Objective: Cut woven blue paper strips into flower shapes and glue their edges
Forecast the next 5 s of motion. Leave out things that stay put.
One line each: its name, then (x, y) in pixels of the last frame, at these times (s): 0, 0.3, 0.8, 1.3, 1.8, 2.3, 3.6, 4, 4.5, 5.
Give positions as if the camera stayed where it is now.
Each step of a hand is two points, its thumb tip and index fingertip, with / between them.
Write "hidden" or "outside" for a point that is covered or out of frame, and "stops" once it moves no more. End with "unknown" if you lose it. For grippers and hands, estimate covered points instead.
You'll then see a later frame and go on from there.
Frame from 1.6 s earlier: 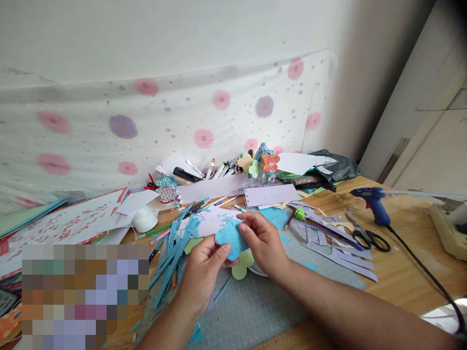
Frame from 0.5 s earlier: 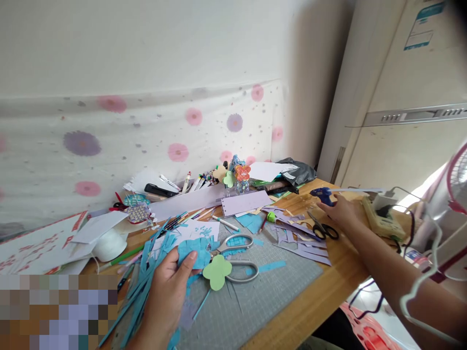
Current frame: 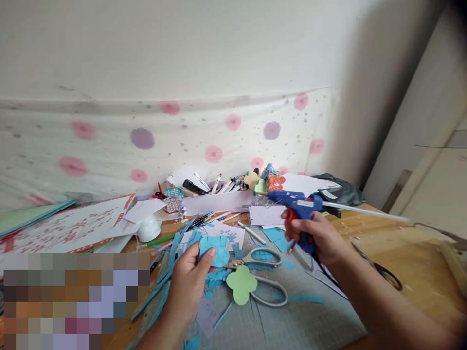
blue hot glue gun: (299, 207) (259, 238) (259, 239) (265, 240) (263, 241) (263, 244) (262, 247) stops
left hand: (216, 248)/(216, 245) (211, 249)/(207, 260) (214, 251)/(210, 265) (213, 252)/(214, 257) (212, 251)/(214, 255) (213, 253)/(219, 254) (212, 251)/(215, 254) (211, 251)/(215, 256) (210, 250)/(217, 249) (208, 251)/(217, 244)
right hand: (290, 224)/(283, 221) (258, 264)/(254, 259) (260, 267)/(257, 261) (261, 267)/(260, 258) (263, 268)/(263, 258) (263, 271)/(261, 264) (262, 266)/(260, 266) (263, 264)/(273, 266) (257, 278)/(254, 270) (255, 273)/(254, 267)

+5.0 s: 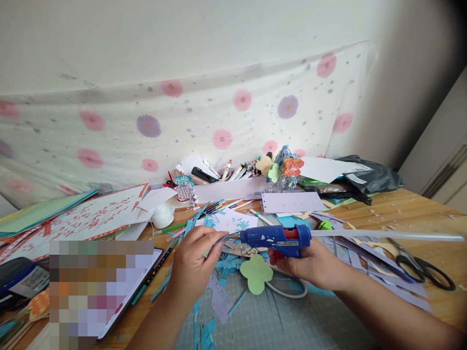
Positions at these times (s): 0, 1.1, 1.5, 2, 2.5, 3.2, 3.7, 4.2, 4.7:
blue woven paper flower: (225, 238) (219, 242) (223, 247) (246, 257) (251, 254) (253, 255) (255, 262) (255, 268) (253, 266)
blue hot glue gun: (279, 239) (277, 241) (284, 235) (281, 226) (283, 223) (281, 225) (278, 225) (275, 231) (277, 231)
left hand: (219, 240)/(228, 234) (224, 242)/(228, 238) (221, 239)/(223, 241) (242, 247)/(242, 249) (250, 249)/(248, 261) (253, 252)/(244, 232) (251, 252)/(242, 244) (246, 249)/(241, 256) (253, 253)/(253, 257)
right hand: (273, 268)/(271, 259) (278, 264)/(281, 266) (273, 252)/(274, 250) (261, 244)/(262, 240) (266, 240)/(266, 236) (263, 240)/(264, 235) (262, 242)/(262, 237) stops

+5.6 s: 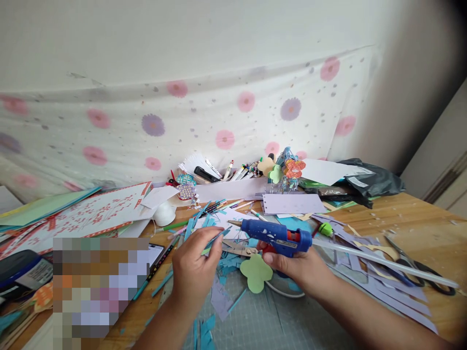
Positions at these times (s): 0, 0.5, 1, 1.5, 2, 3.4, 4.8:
blue woven paper flower: (217, 236) (228, 246) (228, 246) (228, 243) (215, 239) (211, 239) (241, 256)
blue hot glue gun: (279, 235) (282, 239) (279, 240) (278, 237) (275, 238) (269, 243) (278, 228)
left hand: (217, 236)/(223, 234) (228, 242)/(234, 240) (229, 244)/(234, 243) (229, 241)/(233, 246) (216, 236)/(220, 234) (214, 235)/(217, 230) (247, 243)/(243, 239)
right hand: (263, 255)/(260, 250) (265, 262)/(259, 252) (262, 261)/(252, 250) (261, 256)/(251, 243) (260, 260)/(255, 252) (256, 258)/(258, 255) (259, 244)/(261, 240)

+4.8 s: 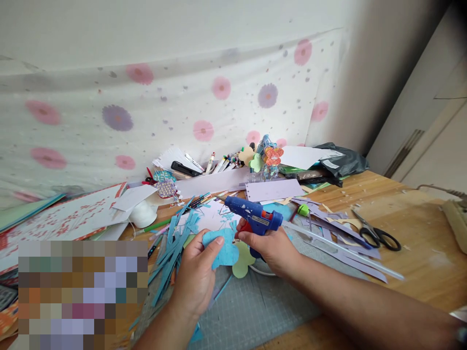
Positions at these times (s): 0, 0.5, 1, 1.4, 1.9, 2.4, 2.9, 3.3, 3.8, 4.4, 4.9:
blue woven paper flower: (221, 248) (225, 253) (223, 254) (223, 253) (225, 246) (225, 246) (231, 235) (226, 231) (221, 244) (226, 243) (194, 227)
blue hot glue gun: (256, 216) (254, 216) (251, 216) (250, 217) (257, 213) (257, 213) (263, 205) (264, 204) (266, 211) (261, 213) (260, 220)
left hand: (226, 234)/(223, 231) (233, 241)/(229, 241) (231, 238)/(228, 237) (231, 238)/(229, 235) (231, 238)/(232, 236) (231, 238)/(231, 236) (231, 237)/(231, 239) (225, 235)/(225, 240) (219, 242)/(223, 248) (223, 244)/(223, 244) (192, 229)/(189, 229)
right hand: (237, 234)/(241, 229) (236, 237)/(240, 229) (233, 236)/(237, 229) (234, 236)/(237, 229) (237, 232)/(240, 225) (237, 230)/(240, 224) (243, 222)/(247, 216) (243, 221)/(247, 217) (243, 227)/(245, 220) (239, 231)/(241, 225) (246, 239)/(245, 234)

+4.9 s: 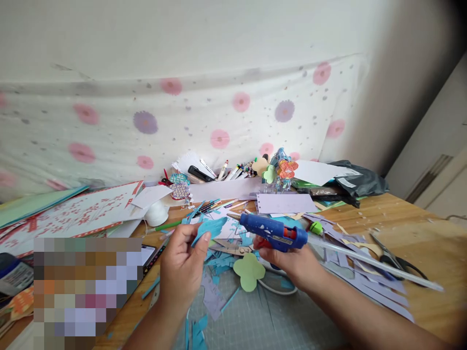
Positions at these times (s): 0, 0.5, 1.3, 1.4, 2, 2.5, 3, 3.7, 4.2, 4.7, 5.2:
blue woven paper flower: (209, 230) (207, 231) (207, 231) (207, 231) (209, 231) (231, 241) (242, 259) (233, 249) (234, 250) (232, 242) (210, 238)
blue hot glue gun: (275, 231) (275, 233) (273, 237) (274, 237) (271, 239) (279, 224) (271, 229) (283, 239) (279, 243) (282, 238) (274, 240)
left hand: (207, 233)/(204, 233) (206, 233)/(203, 233) (203, 235)/(199, 236) (203, 237)/(200, 238) (204, 237)/(203, 240) (229, 240)/(223, 244) (243, 252)/(241, 249) (232, 252)/(240, 249) (232, 255)/(240, 252) (226, 248)/(236, 246) (209, 238)/(216, 234)
right hand: (260, 249)/(258, 244) (259, 250)/(258, 242) (258, 253)/(259, 248) (258, 252)/(261, 251) (259, 250)/(273, 255) (255, 241)/(259, 226) (256, 245)/(261, 235) (259, 253)/(256, 237) (258, 255)/(256, 247) (262, 252)/(261, 241) (266, 258)/(266, 253)

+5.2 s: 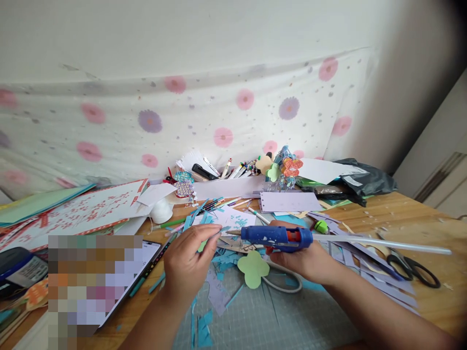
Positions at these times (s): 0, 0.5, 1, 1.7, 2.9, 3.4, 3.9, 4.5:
blue woven paper flower: (215, 235) (224, 231) (233, 245) (240, 247) (240, 254) (228, 234) (222, 233) (212, 238)
blue hot glue gun: (279, 237) (278, 232) (285, 226) (278, 233) (290, 226) (284, 232) (277, 235) (276, 237)
left hand: (214, 235)/(221, 231) (214, 240)/(226, 236) (234, 248)/(237, 250) (242, 247)/(243, 254) (243, 257)/(251, 245) (218, 241)/(230, 236) (215, 242)/(224, 239) (220, 238)/(219, 229)
right hand: (271, 256)/(271, 251) (274, 265)/(271, 253) (273, 260)/(260, 240) (264, 265)/(260, 250) (275, 256)/(273, 245) (273, 268)/(266, 254) (270, 269)/(265, 257) (268, 268)/(264, 257)

